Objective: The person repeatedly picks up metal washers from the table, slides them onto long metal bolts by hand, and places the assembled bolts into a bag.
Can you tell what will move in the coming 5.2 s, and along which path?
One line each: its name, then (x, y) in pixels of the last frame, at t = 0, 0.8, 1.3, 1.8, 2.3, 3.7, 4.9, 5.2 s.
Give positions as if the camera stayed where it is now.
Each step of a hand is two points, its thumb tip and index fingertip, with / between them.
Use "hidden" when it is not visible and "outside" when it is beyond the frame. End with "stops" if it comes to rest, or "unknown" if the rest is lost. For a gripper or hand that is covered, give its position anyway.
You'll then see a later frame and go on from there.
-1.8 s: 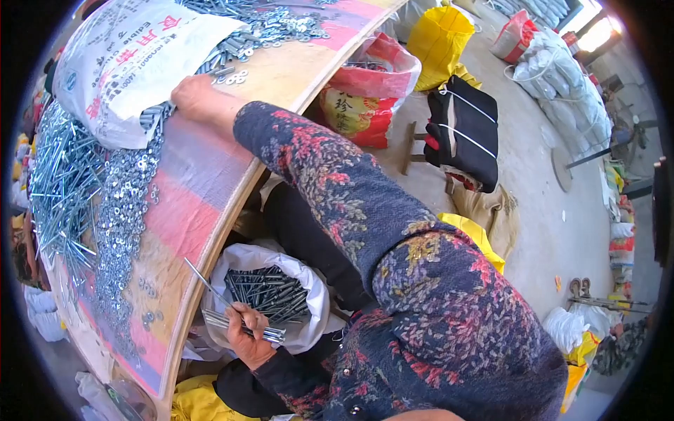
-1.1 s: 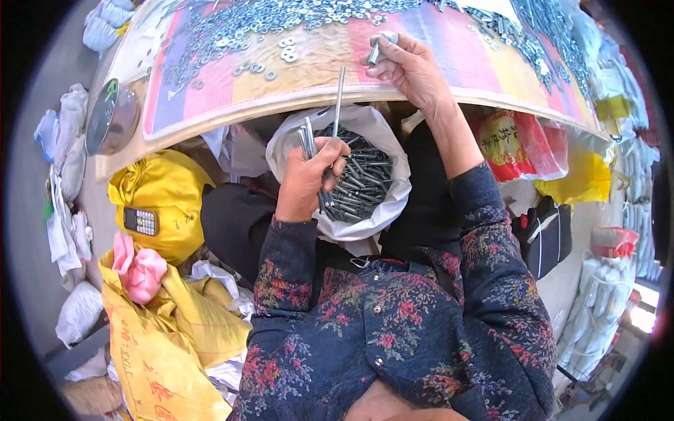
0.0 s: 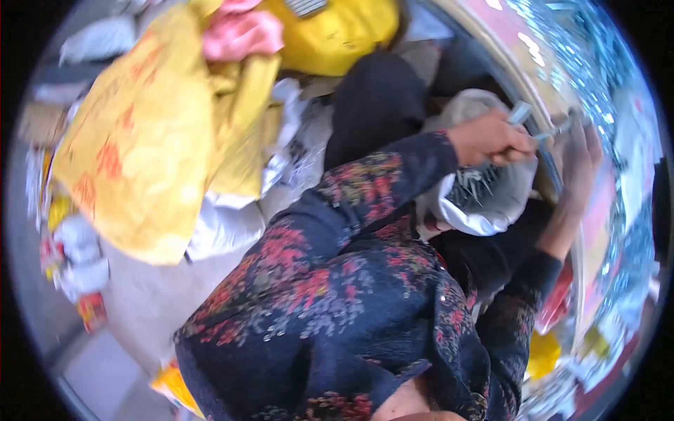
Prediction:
bunch of long metal bolts: (516, 118) (488, 104) (497, 115) (477, 92) (505, 126) (501, 139) (488, 80) (485, 79)
long metal bolt: (550, 133) (527, 93) (537, 107) (518, 67) (551, 122) (547, 145) (528, 82) (521, 84)
short metal sleeve: (549, 119) (504, 127) (500, 111) (497, 95) hidden hidden hidden hidden
left hand: (533, 145)/(530, 157) (520, 119)/(519, 121) (520, 131)/(522, 140) (509, 92)/(507, 104) (529, 142)/(525, 151) (522, 157)/(516, 156) (515, 114)/(515, 112) (509, 118)/(514, 122)
right hand: (572, 122)/(567, 110) (548, 77)/(552, 80) (561, 94)/(552, 94) (530, 36)/(534, 39) (572, 115)/(566, 106) (569, 143)/(567, 135) (519, 137)/(522, 124) (487, 132)/(492, 121)

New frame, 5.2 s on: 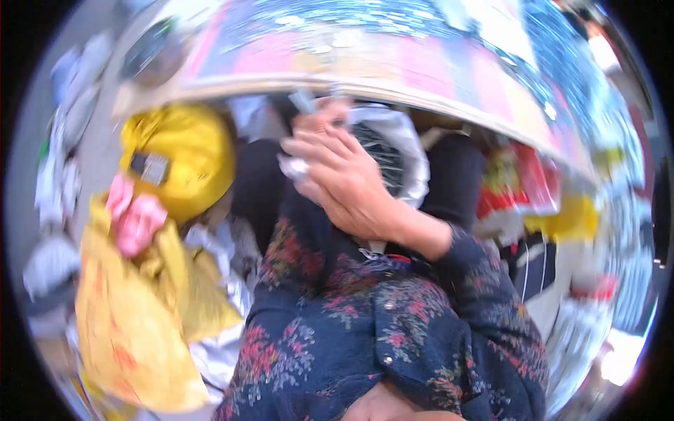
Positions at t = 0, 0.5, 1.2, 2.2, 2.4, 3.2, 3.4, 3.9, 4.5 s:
bunch of long metal bolts: (305, 105) (353, 124) (371, 162) (391, 128) (385, 125) (379, 118) (341, 120) (337, 116) (341, 113)
long metal bolt: (335, 79) (398, 101) hidden hidden hidden hidden hidden hidden hidden
long metal bolt: hidden hidden hidden (425, 93) (421, 90) (415, 100) (373, 70) (359, 71) (369, 74)
short metal sleeve: hidden hidden hidden hidden (479, 51) (422, 88) (366, 101) (355, 117) hidden
left hand: (349, 114)/(356, 111) (382, 133)/(378, 133) (403, 173)/(399, 168) (412, 118)/(413, 131) (410, 115)/(414, 126) (404, 127)/(403, 134) (374, 105)/(374, 105) (362, 100)/(366, 99) (368, 106)/(373, 105)
right hand: (328, 150)/(326, 138) (406, 105)/(398, 107) (378, 147)/(378, 156) (479, 42)/(491, 46) (477, 48)/(476, 51) (420, 77)/(410, 77) (370, 91)/(359, 100) (359, 37)/(365, 34) (378, 36)/(375, 46)

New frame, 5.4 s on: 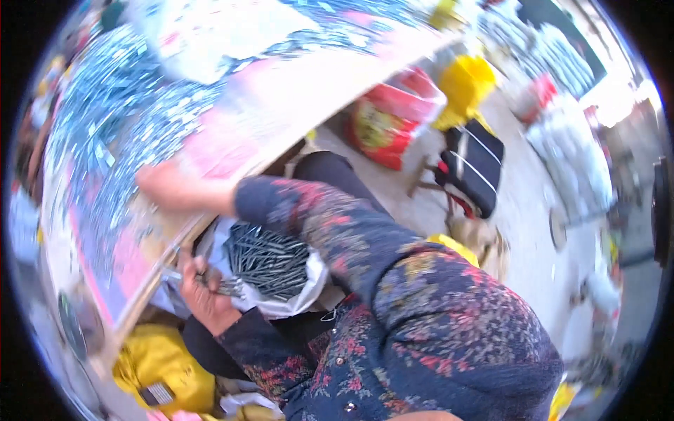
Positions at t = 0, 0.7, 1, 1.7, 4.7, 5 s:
bunch of long metal bolts: (202, 281) (201, 264) (218, 263) (218, 250) (188, 280) (177, 281)
long metal bolt: hidden hidden (201, 207) (208, 196) (158, 240) (159, 242)
left hand: (185, 257)/(187, 246) (210, 244)/(211, 232) (221, 236)/(227, 228) (228, 228)/(230, 228) (191, 260)/(192, 257) (194, 265)/(192, 261)
right hand: (153, 192)/(151, 186) (174, 174)/(178, 171) (185, 162)/(194, 173) (205, 143)/(207, 140) (214, 317)/(199, 313) (213, 322)/(200, 318)

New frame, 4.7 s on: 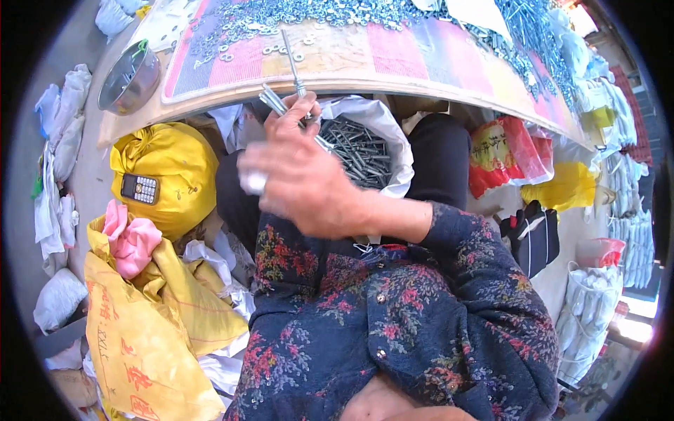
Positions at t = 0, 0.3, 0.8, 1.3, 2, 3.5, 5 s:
bunch of long metal bolts: (284, 113) (276, 105) (294, 106) (318, 124) (351, 136) (331, 104) (310, 113)
long metal bolt: (292, 63) (294, 63) (331, 69) hidden hidden hidden hidden
short metal sleeve: hidden hidden hidden hidden hidden (405, 33) (344, 73)
left hand: (305, 100)/(306, 100) (306, 104)/(306, 101) (323, 108)/(317, 101) (341, 114)/(342, 119) (363, 136)/(365, 141) (356, 98)/(365, 106) (335, 97)/(343, 108)
right hand: (291, 153)/(284, 137) (293, 153)/(285, 140) (321, 102)/(326, 101) (352, 114)/(356, 113) (359, 122)/(361, 127) (408, 33)/(399, 34) (342, 65)/(337, 65)

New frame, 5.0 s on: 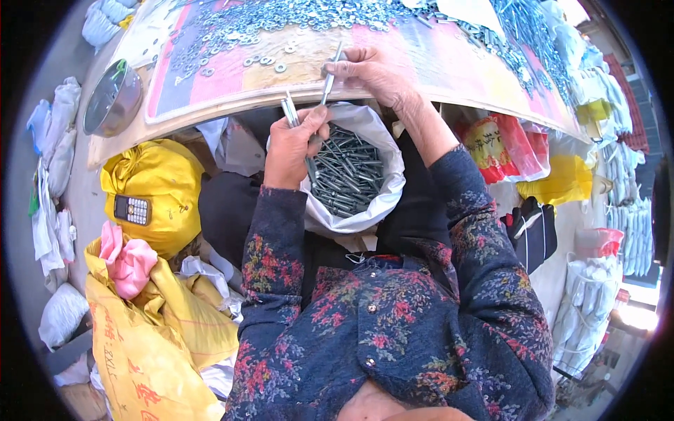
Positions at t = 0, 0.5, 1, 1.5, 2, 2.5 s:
bunch of long metal bolts: (296, 128) (273, 139) (298, 126) (279, 125) (296, 123) (320, 128)
long metal bolt: (331, 76) (279, 80) (318, 78) (286, 71) (311, 74) (347, 82)
short metal sleeve: (329, 83) (288, 121) (291, 117) (295, 113) hidden hidden
left hand: (321, 111)/(330, 121) (279, 110)/(298, 102) (323, 107)/(332, 107) (291, 96)/(304, 97) (318, 100)/(327, 104) (348, 114)/(353, 118)
right hand: (326, 76)/(322, 76) (290, 47)/(295, 46) (324, 48)/(320, 57) (307, 50)/(309, 45) (328, 24)/(333, 28) (356, 46)/(354, 59)

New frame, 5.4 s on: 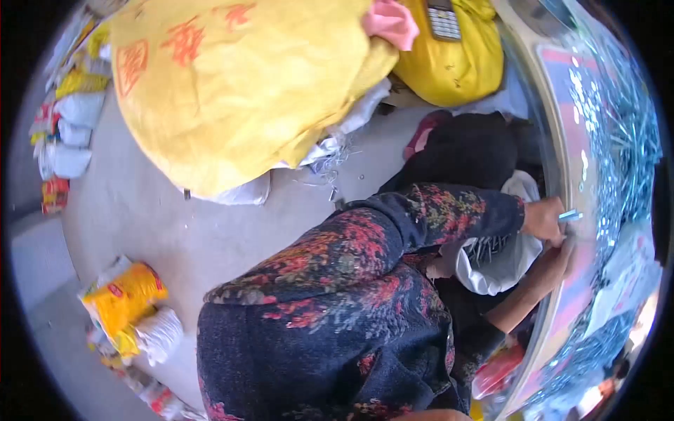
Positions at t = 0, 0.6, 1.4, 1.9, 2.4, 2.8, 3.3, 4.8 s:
bunch of long metal bolts: (567, 217) (549, 210) (535, 228) (544, 221) (550, 183) (530, 188) stops
long metal bolt: hidden hidden (566, 233) (569, 235) (576, 201) (576, 182) (572, 188) hidden
short metal sleeve: hidden hidden hidden (589, 250) (563, 200) (550, 190) (543, 201) hidden
left hand: (557, 245)/(557, 237) (539, 240)/(540, 236) (549, 238)/(539, 246) (550, 238)/(543, 245) (556, 208)/(550, 214) (557, 178)/(556, 193) (558, 203)/(554, 206) (549, 199)/(548, 205)
right hand: (568, 236)/(570, 224) (551, 218)/(544, 217) (598, 255)/(595, 258) (594, 255)/(592, 245) (572, 200)/(567, 195) (568, 188)/(560, 181) (585, 171)/(587, 175) (584, 181)/(588, 182)

